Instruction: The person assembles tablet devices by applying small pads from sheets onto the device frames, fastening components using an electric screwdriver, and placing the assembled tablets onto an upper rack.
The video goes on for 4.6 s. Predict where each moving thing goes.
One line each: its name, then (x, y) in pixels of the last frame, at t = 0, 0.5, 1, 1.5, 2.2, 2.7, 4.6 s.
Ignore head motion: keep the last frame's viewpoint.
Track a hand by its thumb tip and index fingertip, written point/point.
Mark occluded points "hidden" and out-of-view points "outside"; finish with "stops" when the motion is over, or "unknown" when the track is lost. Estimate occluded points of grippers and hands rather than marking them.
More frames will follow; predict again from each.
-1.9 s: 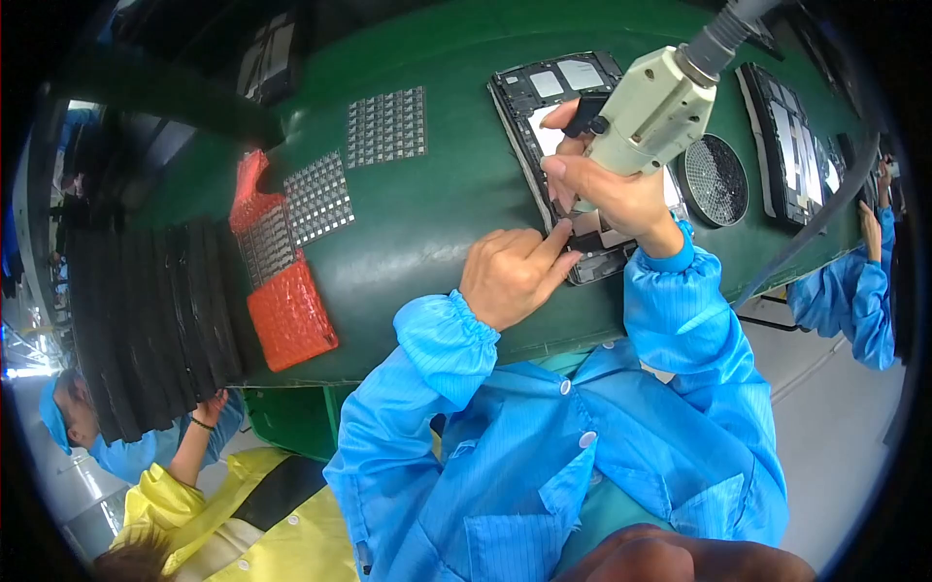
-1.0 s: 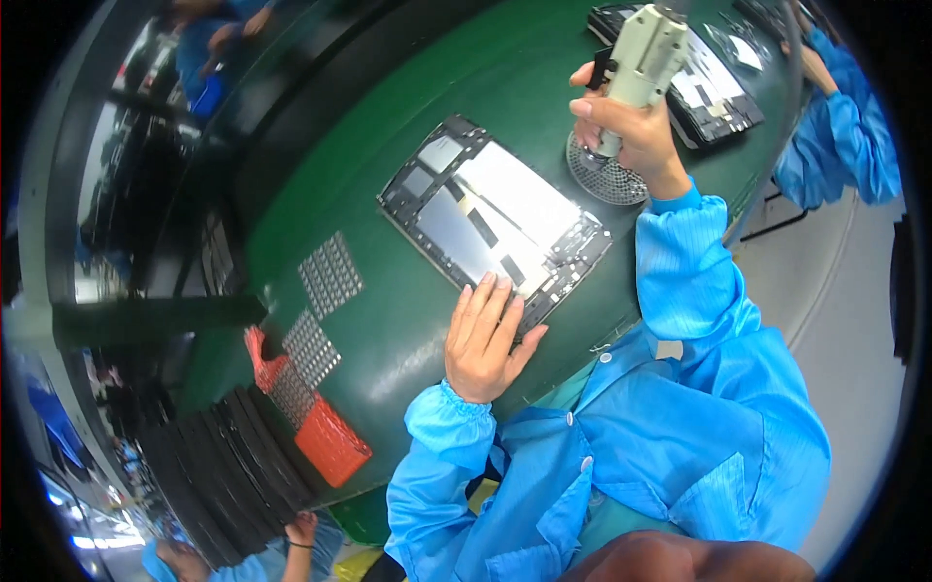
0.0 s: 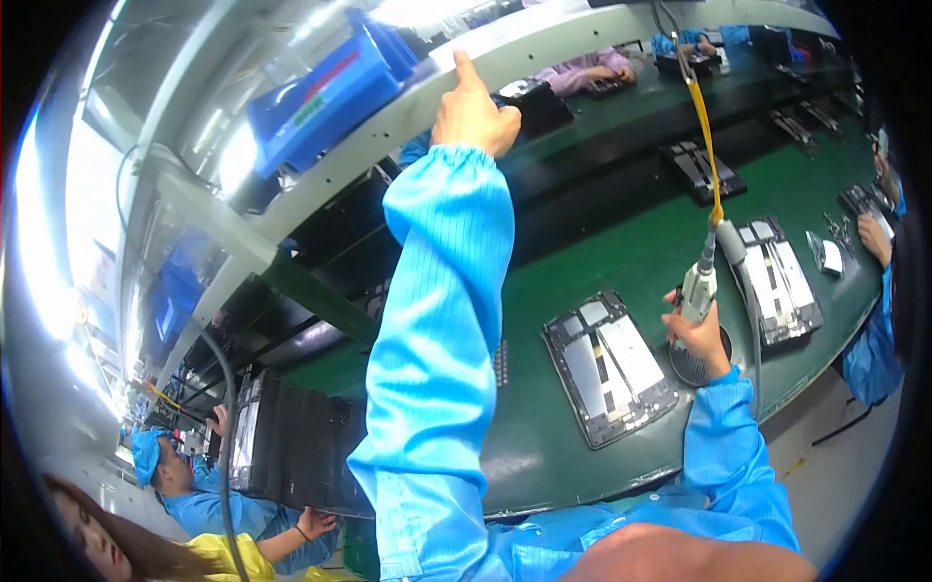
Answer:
pale green electric screwdriver: (698, 294) (693, 277) (697, 288) (702, 290) (615, 345) (602, 363) (681, 303)
left hand: (492, 108)/(450, 56) (523, 136)/(489, 104) (568, 348)/(554, 333) (555, 347)/(551, 331) (563, 357)/(559, 332) (517, 298)/(513, 276) (556, 205)/(543, 189)
right hand: (665, 317)/(669, 298) (660, 312)/(662, 282) (662, 319)/(664, 297) (663, 321)/(665, 302) (565, 389)/(563, 361) (567, 397)/(564, 372) (630, 314)/(640, 292)

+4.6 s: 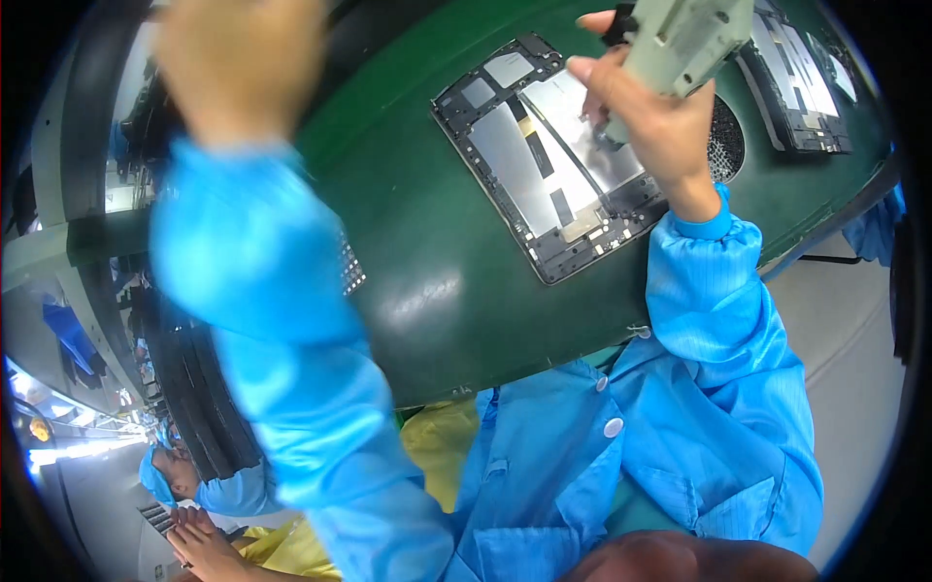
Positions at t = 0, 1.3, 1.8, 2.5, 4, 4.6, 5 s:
pale green electric screwdriver: (681, 47) (546, 131) (580, 123) (765, 102) (759, 75) (748, 83) (733, 78)
left hand: outside (425, 107)/(411, 103) unknown
right hand: (577, 63)/(587, 23) (517, 159)/(529, 134) (538, 152)/(542, 106) (667, 110)/(673, 38) (667, 99)/(624, 23) (654, 113)/(620, 37) (643, 125)/(607, 53)

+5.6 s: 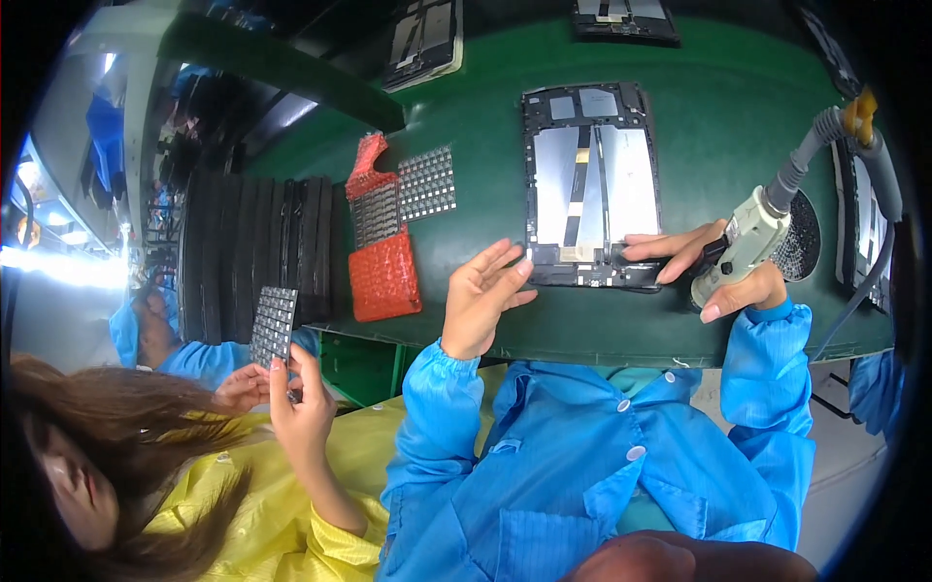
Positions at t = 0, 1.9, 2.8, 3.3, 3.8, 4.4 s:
pale green electric screwdriver: (747, 244) (799, 202) (780, 200) (851, 177) (838, 172) (860, 194)
open black tablet frame with silver panel: (626, 17) (626, 17) (593, 33) (665, 198) (660, 181) (666, 195)
right hand: (714, 326)/(670, 279) (756, 258)/(734, 196) (745, 241)/(739, 187) (801, 163)/(808, 142) (790, 165)/(795, 147) (805, 174)/(811, 148)

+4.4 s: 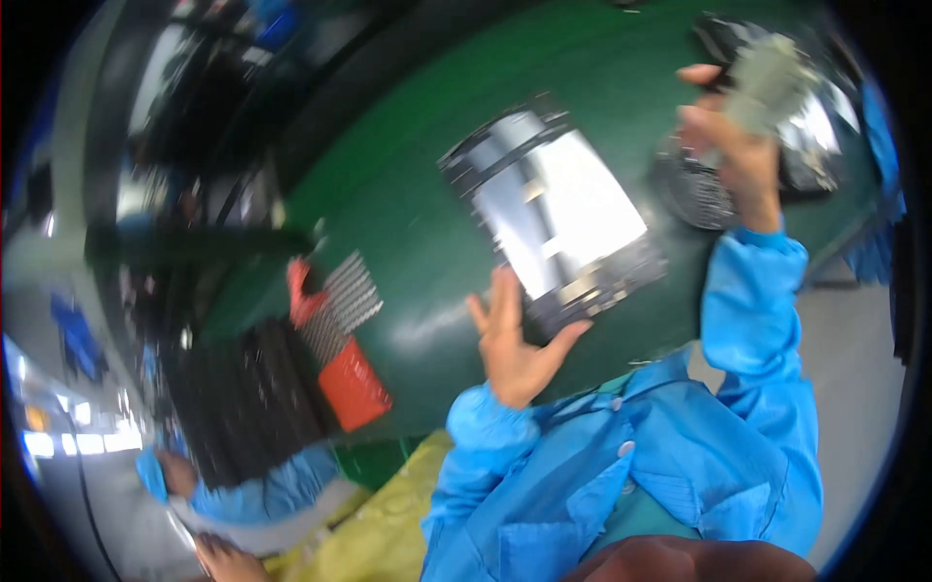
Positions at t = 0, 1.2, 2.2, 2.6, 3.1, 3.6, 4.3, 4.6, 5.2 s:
pale green electric screwdriver: (762, 87) (748, 133) (728, 136) (731, 135) (732, 138) (552, 149) (533, 185) (582, 126) (753, 105)
open black tablet frame with silver panel: (553, 215) (547, 213) (547, 213) (547, 213) (547, 213) (531, 221) (513, 229) (516, 225) (578, 190)
clear sheet of small pads: (351, 291) (460, 278) (442, 276) stops
left hand: (581, 327)/(511, 271) (439, 281)/(426, 237) (507, 288)/(502, 274) (528, 266)/(524, 258) (535, 277)/(527, 267) (551, 286)/(541, 264) (556, 288)/(544, 268) (556, 286)/(544, 268) (583, 307)/(587, 286)
right hand: (689, 109)/(685, 73) (657, 181)/(639, 117) (633, 194)/(616, 130) (636, 193)/(618, 128) (636, 200)/(617, 134) (479, 238)/(467, 193) (472, 254)/(466, 224) (501, 212)/(486, 155) (680, 131)/(681, 100)

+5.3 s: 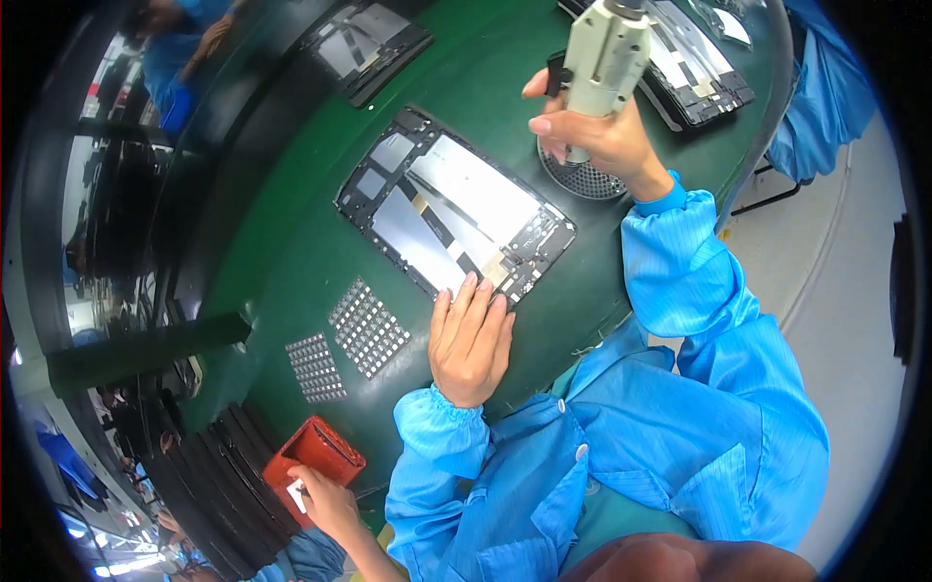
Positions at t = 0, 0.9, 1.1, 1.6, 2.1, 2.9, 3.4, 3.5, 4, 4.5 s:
pale green electric screwdriver: (603, 65) (586, 74) (613, 63) (459, 162) (476, 197) (638, 212) (598, 162) (529, 139) (482, 191) (449, 205)
open black tablet frame with silver panel: (454, 211) (460, 213) (445, 219) (414, 228) (413, 228) (388, 278) (288, 310) (271, 257) (231, 191) (208, 266)
open black tablet frame with silver panel: (367, 49) (367, 49) (367, 49) (367, 49) (367, 49) (367, 49) (367, 49) (367, 49) (367, 49) (282, 95)
left hand: (505, 319)/(501, 299) (496, 326)/(504, 318) (493, 327)/(505, 316) (531, 310)/(528, 288) (536, 317)/(531, 295) (453, 370)/(418, 339) (330, 349)/(327, 319) (271, 330)/(273, 309) (255, 230)/(223, 215) (264, 181)/(260, 158)
right hand: (538, 122)/(533, 92) (526, 132)/(521, 104) (525, 125)/(516, 87) (408, 275)/(380, 231) (422, 291)/(399, 258) (652, 293)/(573, 279) (602, 278)/(514, 257) (523, 268)/(450, 227) (476, 281)/(420, 219) (466, 286)/(422, 247)

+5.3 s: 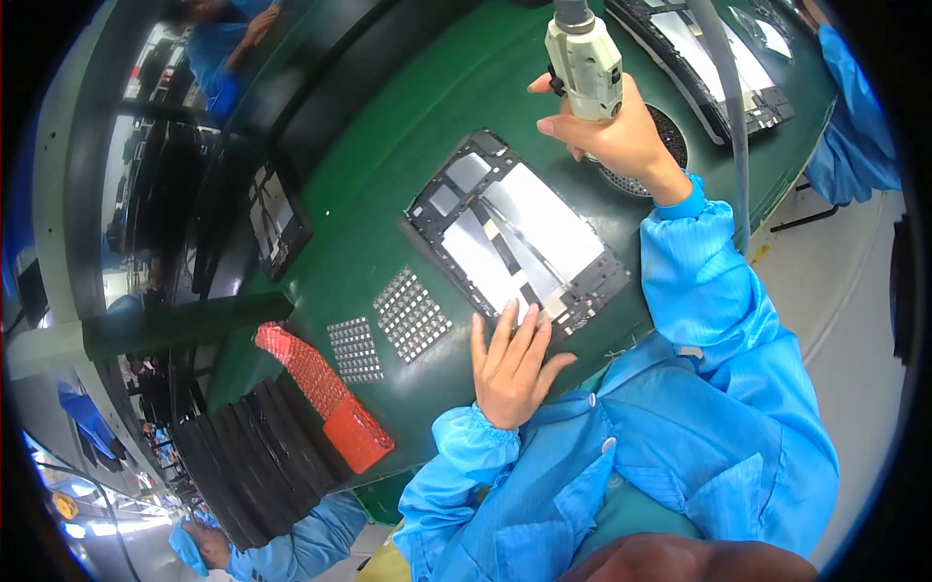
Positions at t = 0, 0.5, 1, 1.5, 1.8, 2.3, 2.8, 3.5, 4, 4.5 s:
pale green electric screwdriver: (585, 70) (634, 57) (602, 66) (595, 75) (649, 65) (641, 71) (648, 74) (609, 115) (475, 213) (476, 219)
left hand: (549, 349)/(540, 318) (446, 252)/(421, 208) (575, 323)/(565, 285) (582, 309)/(576, 285) (511, 318)/(490, 293) (389, 310)/(375, 295) (387, 301)/(378, 298) (503, 293)/(495, 290) (520, 317)/(508, 302) (522, 318)/(511, 302)
right hand: (545, 125)/(535, 95) (564, 116)/(565, 91) (554, 125)/(548, 98) (546, 133)/(542, 107) (579, 112)/(567, 76) (576, 117)/(561, 78) (581, 125)/(563, 82) (530, 192)/(510, 140) (437, 301)/(416, 266) (439, 302)/(423, 271)

